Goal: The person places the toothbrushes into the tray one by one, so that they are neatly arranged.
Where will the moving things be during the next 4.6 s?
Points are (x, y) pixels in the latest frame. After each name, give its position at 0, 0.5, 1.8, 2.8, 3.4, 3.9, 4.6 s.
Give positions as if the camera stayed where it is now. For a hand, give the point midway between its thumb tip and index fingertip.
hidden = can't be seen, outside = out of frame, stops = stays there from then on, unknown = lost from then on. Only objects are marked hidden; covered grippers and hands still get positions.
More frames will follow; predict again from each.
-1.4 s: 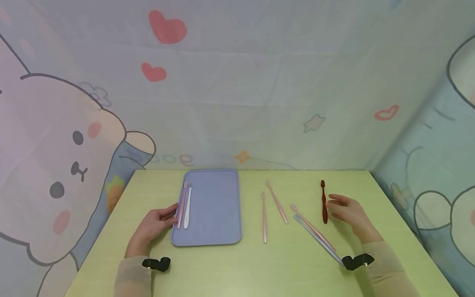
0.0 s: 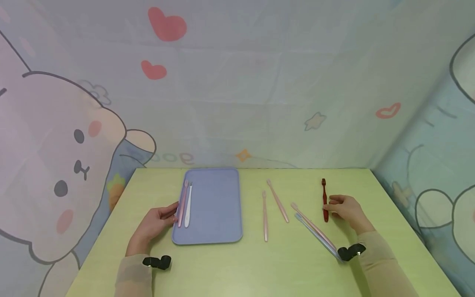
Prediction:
dark red toothbrush: (325, 200) (324, 200) (327, 202) (328, 202) (310, 193) (273, 193) (237, 201)
right hand: (320, 199) (320, 201) (320, 202) (321, 202) (304, 192) (270, 191) (236, 200)

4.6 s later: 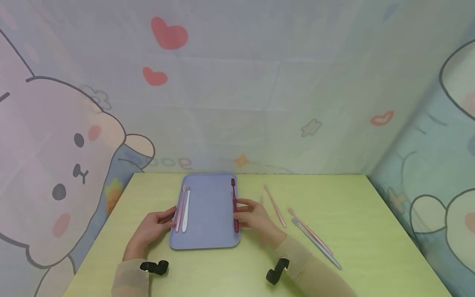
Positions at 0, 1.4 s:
dark red toothbrush: (235, 205) (210, 209)
right hand: (234, 204) (210, 208)

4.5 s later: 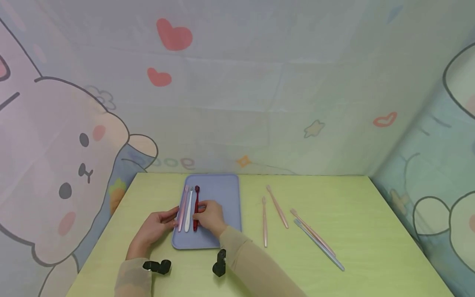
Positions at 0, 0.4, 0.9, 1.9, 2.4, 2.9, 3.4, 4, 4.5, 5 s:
right hand: (197, 207) (196, 208) (198, 209) (197, 209) (200, 204) (207, 198) (230, 191) (259, 189) (282, 190) (300, 208)

